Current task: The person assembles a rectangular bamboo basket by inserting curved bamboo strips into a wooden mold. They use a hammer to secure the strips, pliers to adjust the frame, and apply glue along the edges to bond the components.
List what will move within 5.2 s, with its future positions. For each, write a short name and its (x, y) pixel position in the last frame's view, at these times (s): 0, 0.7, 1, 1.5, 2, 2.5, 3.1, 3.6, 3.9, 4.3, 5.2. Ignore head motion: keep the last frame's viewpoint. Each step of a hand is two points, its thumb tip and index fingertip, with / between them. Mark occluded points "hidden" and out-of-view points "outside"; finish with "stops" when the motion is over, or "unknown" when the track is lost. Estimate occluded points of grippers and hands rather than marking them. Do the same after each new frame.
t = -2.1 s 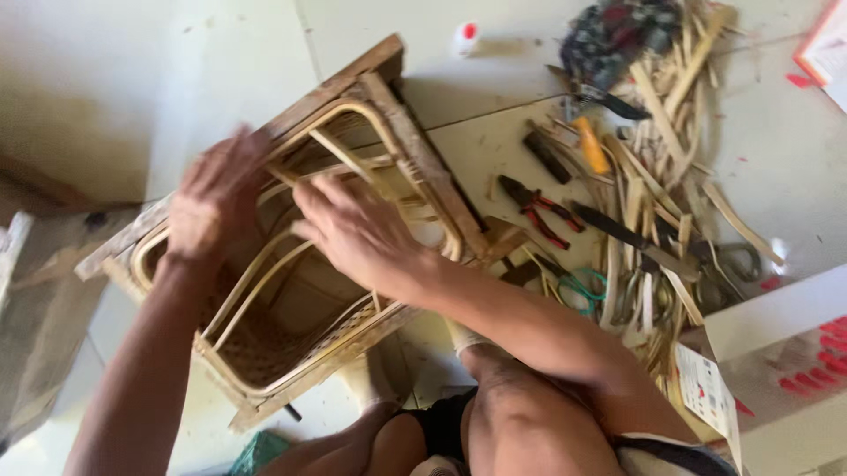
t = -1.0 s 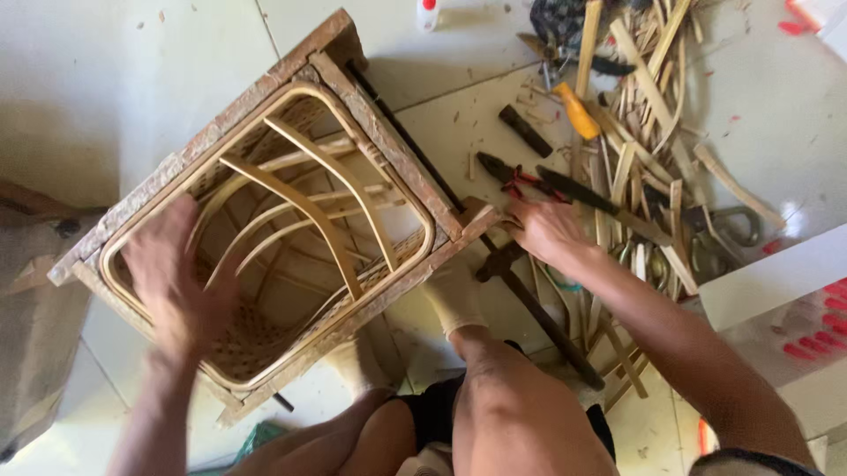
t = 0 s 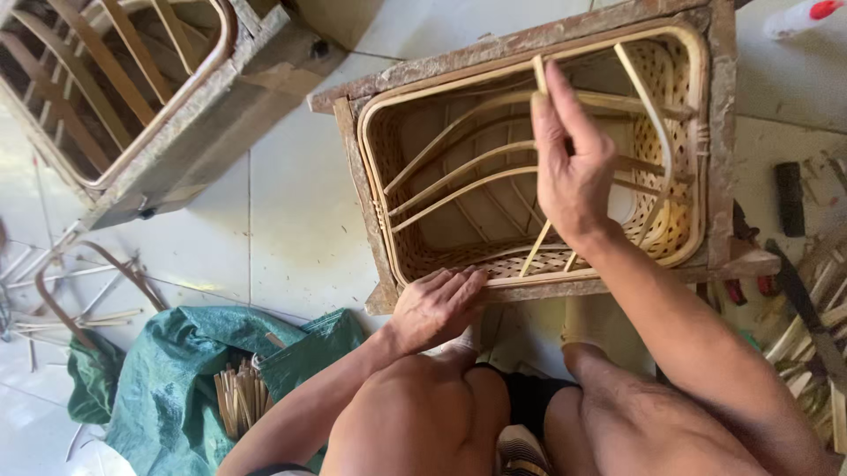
wooden mold with bamboo basket: (532, 159) (539, 167) (519, 169) (484, 162) (466, 161) (495, 144) (560, 153) (562, 150) (568, 140) (571, 143) (548, 170)
curved bamboo strip: (549, 165) (558, 233) (542, 198) (566, 167) stops
curved bamboo strip: hidden hidden hidden hidden hidden (817, 265) (504, 173) (500, 172) (510, 175) (505, 187) (501, 176)
left hand: (477, 306)/(481, 269) (480, 107)/(518, 70) (456, 100)/(498, 67) (421, 261)/(422, 230) (416, 308)/(414, 281) (444, 301)/(445, 273) (460, 308)/(461, 278) (428, 189)/(424, 143) (417, 92)/(463, 64) (423, 101)/(456, 64) (465, 329)/(486, 292)
right hand: (536, 108)/(540, 69) (514, 132)/(516, 94) (495, 122)/(499, 78) (742, 250)/(740, 251) (702, 291)/(706, 293) (769, 291)/(765, 293) (485, 124)/(486, 90) (473, 131)/(473, 96) (477, 127)/(479, 93) (463, 126)/(461, 96) (634, 365)/(657, 349)

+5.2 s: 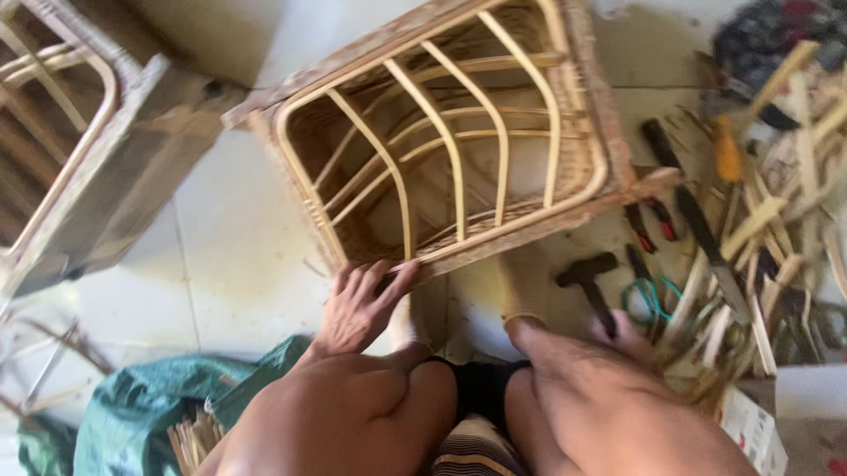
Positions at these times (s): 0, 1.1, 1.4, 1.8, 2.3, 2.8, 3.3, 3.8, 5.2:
wooden mold with bamboo basket: (437, 139) (446, 136) (441, 142) (440, 136) (432, 126) (433, 129) (434, 136) (411, 128) (442, 126)
hammer: (597, 299) (569, 274) (613, 250) (664, 235) (663, 242) (559, 266) (413, 273) (343, 173) (398, 59)
left hand: (397, 310)/(406, 267) (393, 293)/(418, 260) (393, 292)/(419, 258) (398, 289)/(419, 257) (401, 284)/(419, 252) (339, 239)/(311, 213) (288, 241)/(318, 217) (280, 242)/(309, 218) (283, 15)/(296, 58)
right hand: (580, 332)/(600, 313) (582, 304)/(569, 275) (620, 277)/(622, 251) (667, 269)/(674, 267) (661, 265)/(670, 265) (574, 292)/(551, 256) (427, 296)/(396, 258) (336, 202)/(323, 172) (387, 77)/(384, 66)

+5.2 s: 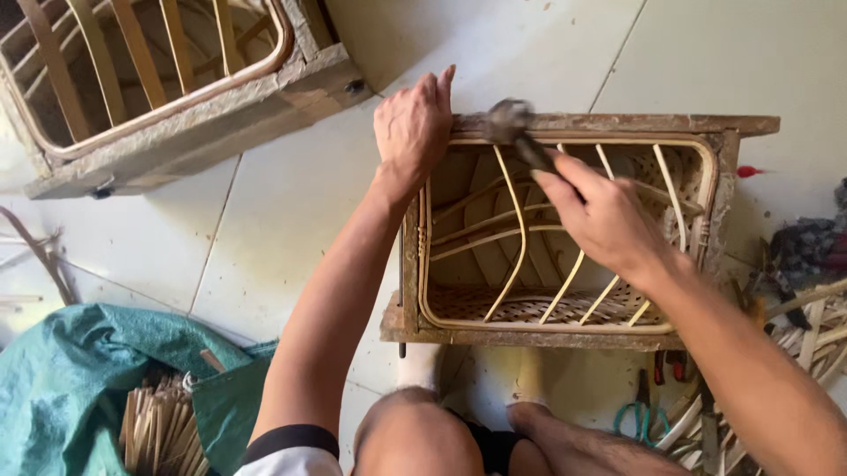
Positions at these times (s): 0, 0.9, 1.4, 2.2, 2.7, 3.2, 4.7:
wooden mold with bamboo basket: (562, 231) (528, 231) (526, 240) (503, 215) (534, 195) (509, 190) (556, 197)
hammer: (536, 155) (651, 150) (724, 178) (728, 322) (767, 128) (745, 204) (700, 264)
left hand: (449, 75)/(432, 109) (530, 71)/(497, 128) (535, 87)/(517, 94) (399, 318)/(412, 290) (428, 290)/(359, 242) (423, 247)/(384, 194) (471, 335)/(481, 308)
right hand: (551, 183)/(540, 166) (659, 180)/(646, 172) (721, 202)/(709, 197) (697, 334)/(703, 321) (733, 147)/(745, 142) (721, 208)/(733, 216) (697, 288)/(687, 272)

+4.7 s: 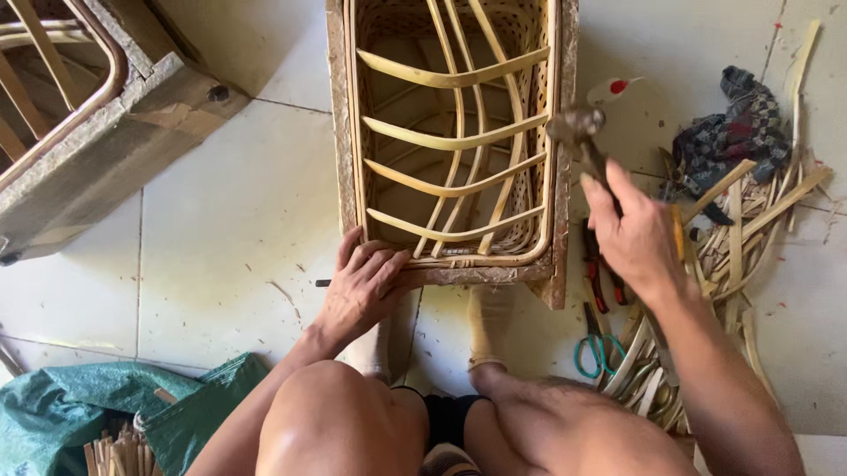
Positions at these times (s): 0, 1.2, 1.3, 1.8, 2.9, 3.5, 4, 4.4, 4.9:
wooden mold with bamboo basket: (453, 132) (465, 142) (466, 144) (475, 117) (460, 117) (449, 120) (438, 126) stops
hammer: (596, 165) (517, 302) (510, 301) (398, 270) outside outside outside outside outside
left hand: (409, 283)/(407, 251) (393, 278)/(379, 242) (355, 253)/(336, 223) (331, 246)/(331, 222) (372, 223)/(341, 176) (366, 221)/(332, 173) (359, 216)/(330, 177) stops
right hand: (596, 187)/(589, 177) (531, 329)/(526, 286) (521, 326)/(511, 282) (421, 289)/(397, 251) (388, 4)/outside (382, 8)/(386, 10) outside outside/(548, 4) outside

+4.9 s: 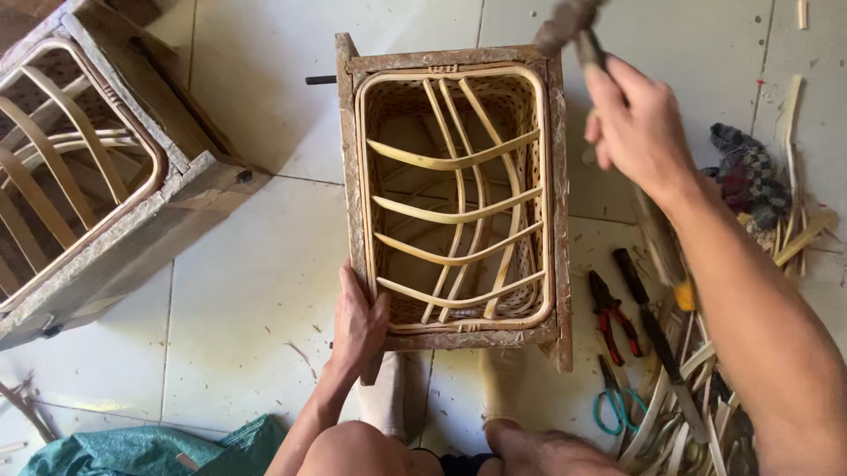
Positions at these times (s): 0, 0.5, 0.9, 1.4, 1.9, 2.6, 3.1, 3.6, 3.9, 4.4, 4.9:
wooden mold with bamboo basket: (454, 198) (457, 199) (454, 202) (459, 221) (466, 234) (470, 237) (482, 213) (464, 209) (469, 197) (457, 197) (455, 201)
hammer: (592, 59) (592, 112) (605, 243) (628, 271) (618, 324) (535, 393) (595, 400) (588, 395) (599, 375) (572, 388) (572, 388)
left hand: (380, 294)/(357, 260) (381, 301)/(359, 263) (380, 306)/(356, 267) (432, 375)/(418, 336) (431, 366)/(425, 336) (434, 367)/(412, 327) (369, 328)/(354, 297) (394, 311)/(353, 265) (404, 301)/(363, 258) (383, 222)/(345, 201) (369, 217)/(346, 197)
right hand: (595, 83)/(580, 78) (595, 120)/(584, 113) (608, 263)/(602, 242) (624, 289)/(618, 261) (623, 339)/(613, 309) (550, 410)/(546, 371) (578, 417)/(582, 376) (599, 397)/(617, 373) (590, 391)/(607, 365) (616, 364)/(617, 349) (599, 164)/(643, 136)

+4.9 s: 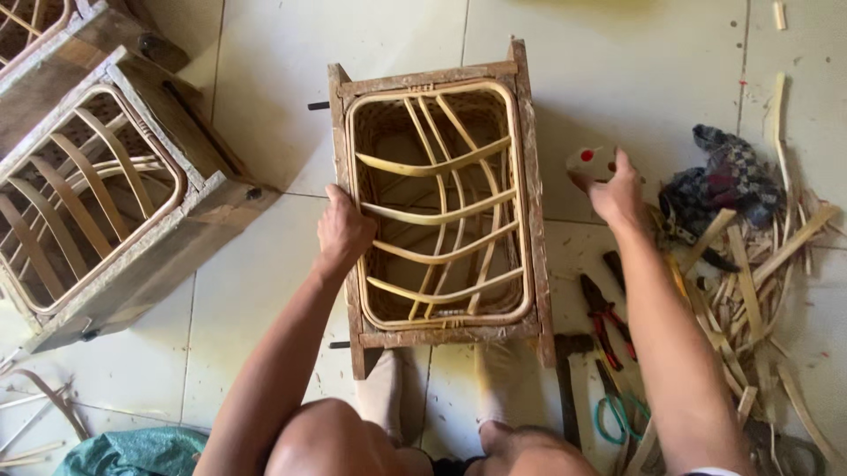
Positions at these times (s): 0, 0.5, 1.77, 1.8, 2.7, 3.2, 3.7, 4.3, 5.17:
wooden mold with bamboo basket: (439, 205) (441, 206) (424, 192) (424, 192) (430, 194) (429, 192) (430, 194) (436, 197) (438, 197)
glue bottle with red cap: (586, 161) (558, 97) (413, 78) (413, 77) (460, 73) (506, 66) (508, 70) (533, 156) (536, 190)
left hand: (361, 218)/(341, 200) (360, 210)/(345, 194) (370, 203)/(328, 165) (370, 203)/(328, 164) (371, 205)/(328, 161) (365, 203)/(330, 157) (369, 198)/(333, 157) (369, 201)/(337, 160) (367, 206)/(338, 161)
right hand: (575, 173)/(615, 147) (548, 121)/(565, 105) (427, 92)/(430, 72) (426, 92)/(429, 72) (475, 95)/(475, 70) (518, 90)/(523, 60) (521, 87)/(526, 68) (538, 153)/(536, 156) (541, 189)/(541, 200)

